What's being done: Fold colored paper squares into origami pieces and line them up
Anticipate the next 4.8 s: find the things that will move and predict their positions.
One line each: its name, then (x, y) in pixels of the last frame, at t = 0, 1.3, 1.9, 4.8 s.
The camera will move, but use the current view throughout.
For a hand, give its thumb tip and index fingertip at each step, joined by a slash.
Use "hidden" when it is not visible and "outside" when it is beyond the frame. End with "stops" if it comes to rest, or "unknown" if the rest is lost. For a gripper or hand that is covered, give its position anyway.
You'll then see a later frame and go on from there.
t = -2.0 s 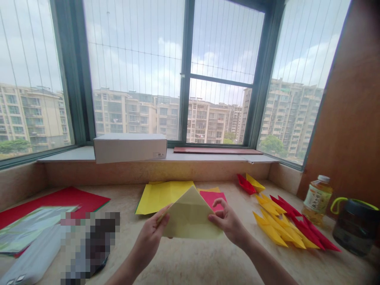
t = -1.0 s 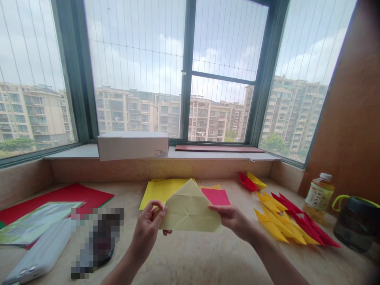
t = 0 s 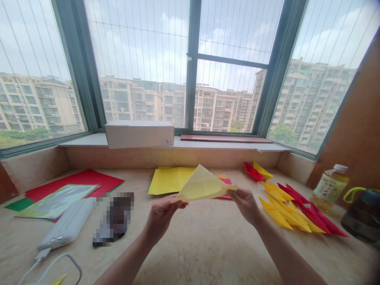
pale yellow origami paper: (201, 185) (206, 190) (199, 195) (202, 198)
left hand: (181, 202)/(186, 203) (188, 215)/(201, 208) (183, 214)/(193, 211) (182, 208)/(178, 221)
right hand: (228, 192)/(222, 190) (228, 185)/(227, 182) (221, 196)/(219, 194) unknown

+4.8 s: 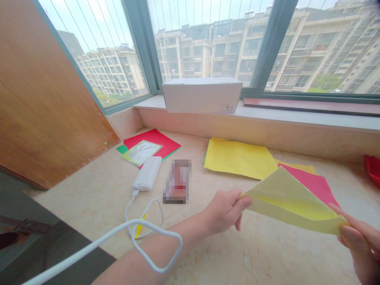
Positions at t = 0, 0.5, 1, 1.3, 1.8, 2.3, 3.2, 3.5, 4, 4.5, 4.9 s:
pale yellow origami paper: (288, 202) (271, 195) (268, 188) (269, 190) (257, 197) (256, 189) (259, 199) (272, 214) (286, 247) (290, 259) (297, 268)
left hand: (250, 200)/(242, 212) (240, 188)/(230, 198) (240, 196)/(241, 199) (248, 197)/(247, 210) (289, 258)/(292, 233) (264, 205)/(273, 196) (275, 224)/(273, 231) (281, 238)/(272, 245) (291, 275)/(275, 259) (276, 260)/(268, 263) (290, 258)/(267, 264)

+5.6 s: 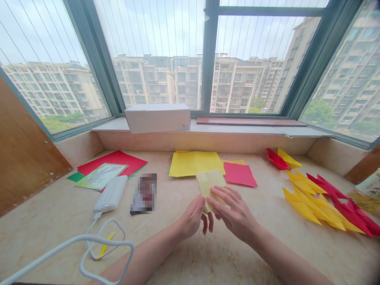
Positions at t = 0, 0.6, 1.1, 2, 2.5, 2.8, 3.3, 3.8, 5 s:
pale yellow origami paper: (211, 186) (213, 192) (218, 198) (219, 194) (221, 197) (214, 207) (210, 202) (212, 204) (220, 206)
left hand: (205, 197)/(218, 204) (209, 204)/(212, 184) (213, 206)/(212, 202) (206, 193)/(213, 191) (211, 198)/(210, 186) (215, 199)/(210, 195) (204, 186)/(203, 192) (204, 187)/(209, 185) (216, 204)/(218, 206)
right hand: (217, 207)/(207, 199) (228, 206)/(218, 206) (230, 212)/(221, 209) (233, 186)/(229, 190) (230, 185)/(229, 177) (219, 196)/(219, 189) (220, 197)/(211, 194) (215, 201)/(211, 199) (224, 193)/(223, 196)

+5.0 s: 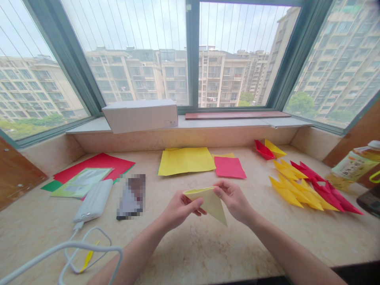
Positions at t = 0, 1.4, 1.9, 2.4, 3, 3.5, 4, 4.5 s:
pale yellow origami paper: (210, 202) (206, 198) (205, 196) (206, 198) (202, 196) (202, 198) (203, 206) (203, 206)
left hand: (205, 201)/(208, 202) (204, 197)/(206, 191) (205, 201)/(209, 197) (204, 206)/(204, 193) (203, 205)/(202, 195) (205, 202)/(201, 185) (201, 193)/(196, 201) (201, 194)/(193, 207)
right hand: (213, 189)/(212, 192) (203, 203)/(206, 182) (202, 207)/(201, 190) (203, 212)/(201, 195) (208, 200)/(208, 201) (209, 197)/(215, 192) (206, 200)/(204, 190) (206, 202)/(205, 193)

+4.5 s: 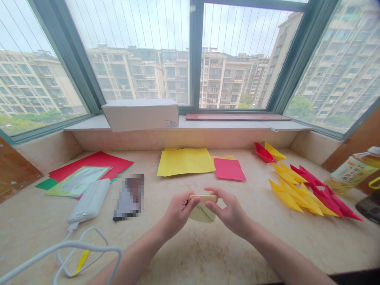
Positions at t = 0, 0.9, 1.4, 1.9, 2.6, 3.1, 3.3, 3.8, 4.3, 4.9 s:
pale yellow origami paper: (202, 208) (207, 203) (207, 210) (202, 213) (202, 215) (203, 216) (203, 216) (205, 204) (207, 194) (207, 207)
left hand: (201, 196)/(192, 209) (203, 206)/(205, 218) (204, 213)/(208, 241) (208, 221)/(214, 227) (202, 213)/(207, 197) (201, 200)/(201, 200) (201, 199)/(199, 199) (191, 192)/(195, 193) (184, 190)/(186, 193) (214, 229)/(208, 213)
right hand: (206, 204)/(205, 196) (211, 202)/(211, 208) (213, 208)/(214, 215) (208, 217)/(211, 224) (206, 216)/(219, 221) (202, 211)/(201, 210) (205, 208)/(204, 205) (215, 197)/(217, 193) (231, 184)/(229, 182) (215, 197)/(212, 188)

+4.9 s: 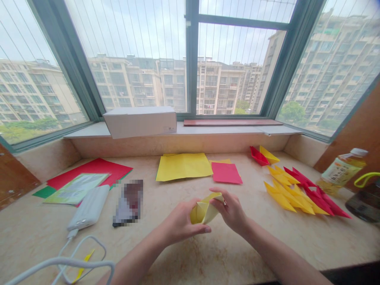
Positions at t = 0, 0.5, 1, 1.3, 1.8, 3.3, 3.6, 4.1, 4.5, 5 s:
pale yellow origami paper: (205, 210) (202, 206) (202, 209) (207, 204) (212, 200) (210, 202) (210, 202) (210, 201) (202, 198) (204, 201)
left hand: (212, 231)/(206, 215) (206, 208)/(206, 213) (206, 205)/(210, 220) (208, 210)/(210, 219) (209, 213)/(212, 224) (205, 212)/(209, 223) (206, 210)/(210, 224) (208, 208)/(212, 221) (199, 199)/(208, 198) (205, 206)/(205, 197)
right hand: (213, 200)/(210, 191) (207, 201)/(211, 220) (205, 205)/(209, 224) (206, 205)/(206, 223) (209, 194)/(209, 212) (213, 203)/(214, 220) (209, 200)/(216, 220) (208, 200)/(212, 219) (210, 191)/(207, 194) (206, 198)/(202, 186)

